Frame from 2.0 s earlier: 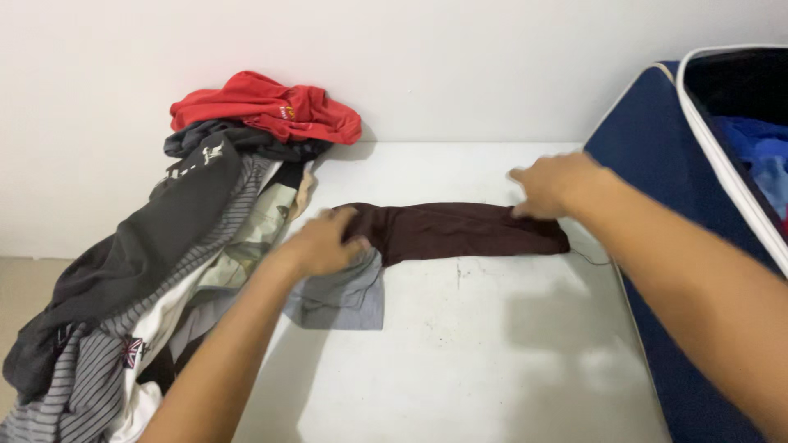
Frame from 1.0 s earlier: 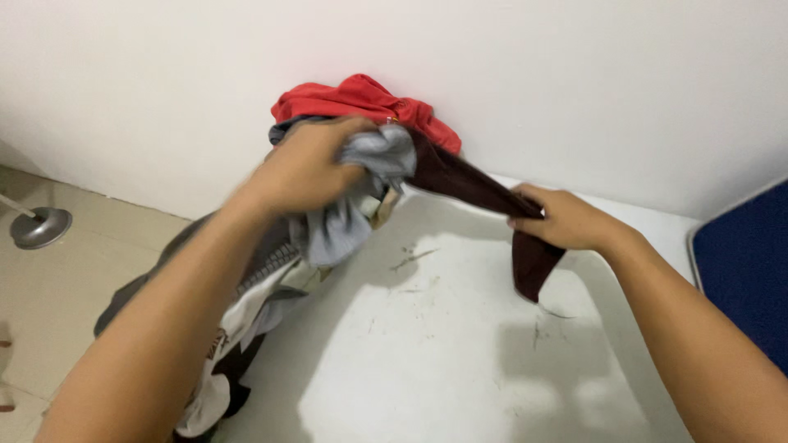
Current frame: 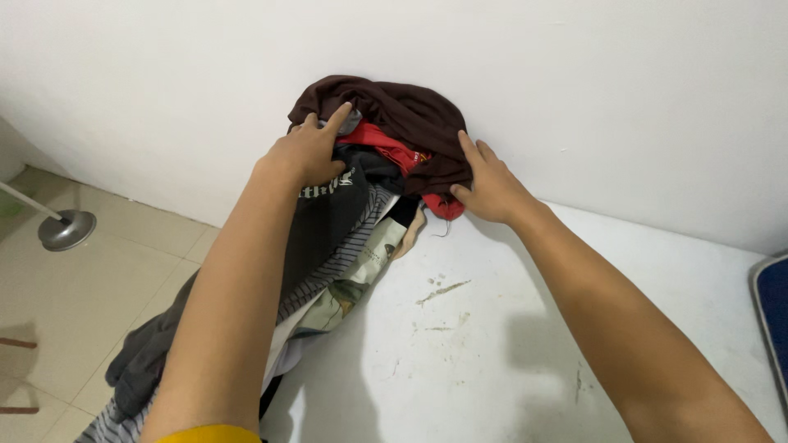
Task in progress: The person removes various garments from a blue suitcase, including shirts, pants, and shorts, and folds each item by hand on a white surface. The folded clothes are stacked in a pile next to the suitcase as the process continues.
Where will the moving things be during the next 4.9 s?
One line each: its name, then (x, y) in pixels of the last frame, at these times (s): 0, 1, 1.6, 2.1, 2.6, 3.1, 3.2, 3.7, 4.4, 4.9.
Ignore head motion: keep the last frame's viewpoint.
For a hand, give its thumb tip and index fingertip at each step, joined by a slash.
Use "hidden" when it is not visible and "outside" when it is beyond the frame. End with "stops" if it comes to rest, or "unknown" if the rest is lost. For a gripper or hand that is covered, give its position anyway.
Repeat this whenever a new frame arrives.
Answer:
dark brown shirt with grey sleeves: (394, 108) (768, 229) stops
left hand: (341, 173)/(346, 102) (609, 210)/(606, 191) outside outside outside outside outside outside outside outside
right hand: (454, 193)/(464, 130) (703, 285)/(691, 245) outside outside outside unknown

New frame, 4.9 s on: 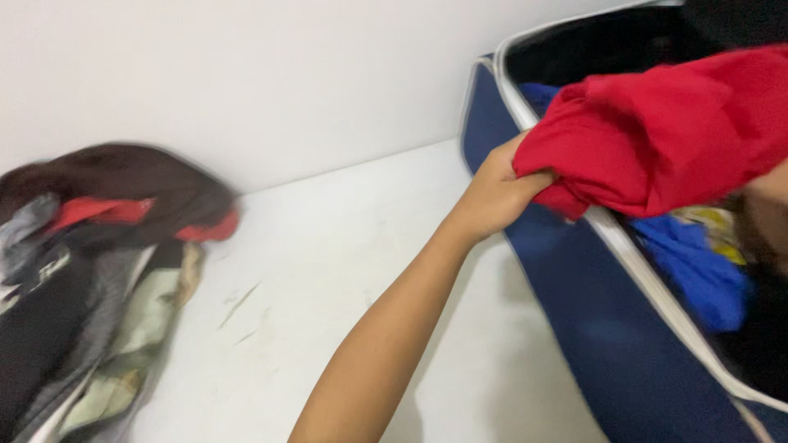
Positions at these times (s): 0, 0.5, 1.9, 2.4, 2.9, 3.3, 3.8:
crimson red shirt: (653, 135) (416, 238) outside (36, 178) (29, 179) outside outside
left hand: (556, 171)/(571, 137) (335, 229)/(353, 210) outside (73, 207)/(66, 172) (91, 223)/(58, 174) (102, 225)/(67, 180) (296, 216)/(290, 191)
right hand: (698, 101)/(716, 62) (507, 230)/(504, 203) (153, 155)/(137, 121) (218, 201)/(159, 172) (219, 209)/(159, 169) (236, 208)/(169, 168) (332, 242)/(296, 190)

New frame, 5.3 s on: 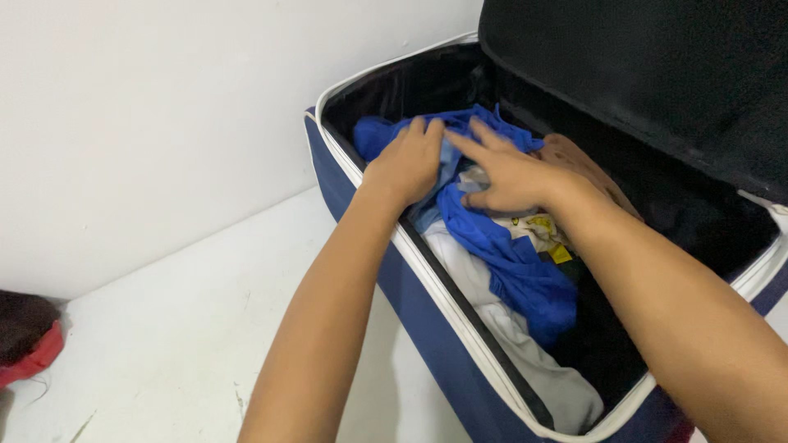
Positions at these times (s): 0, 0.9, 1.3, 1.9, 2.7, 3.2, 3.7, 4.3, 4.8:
light blue shirt: (443, 166) (559, 76) (546, 91) (485, 138) (411, 212) (320, 351) (227, 404) outside outside
left hand: (429, 153)/(439, 123) (488, 220)/(450, 117) (479, 184)/(469, 143) (423, 110)/(409, 90) (346, 229)/(347, 203) (232, 436)/(245, 401) outside outside outside
right hand: (465, 203)/(450, 126) (617, 59)/(575, 50) (628, 66)/(566, 48) (587, 105)/outside (492, 189)/(480, 152) (469, 235)/(427, 217) (399, 253)/(366, 229) (58, 392)/(33, 331) outside

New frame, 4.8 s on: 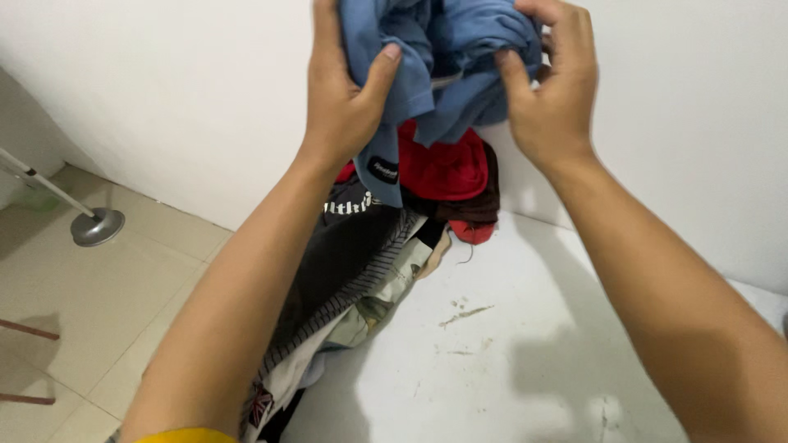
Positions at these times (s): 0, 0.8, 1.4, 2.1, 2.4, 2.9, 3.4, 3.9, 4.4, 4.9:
light blue shirt: (437, 62) (417, 122) (418, 117) (408, 122) (408, 122) hidden hidden hidden hidden hidden
left hand: (388, 57)/outside (391, 163)/(405, 126) (398, 170)/(413, 132) (661, 268)/(662, 246) outside outside outside outside outside outside
right hand: (502, 63)/(517, 23) (447, 195)/(432, 138) (489, 209)/(472, 153) (733, 330)/(705, 286) outside outside outside unknown

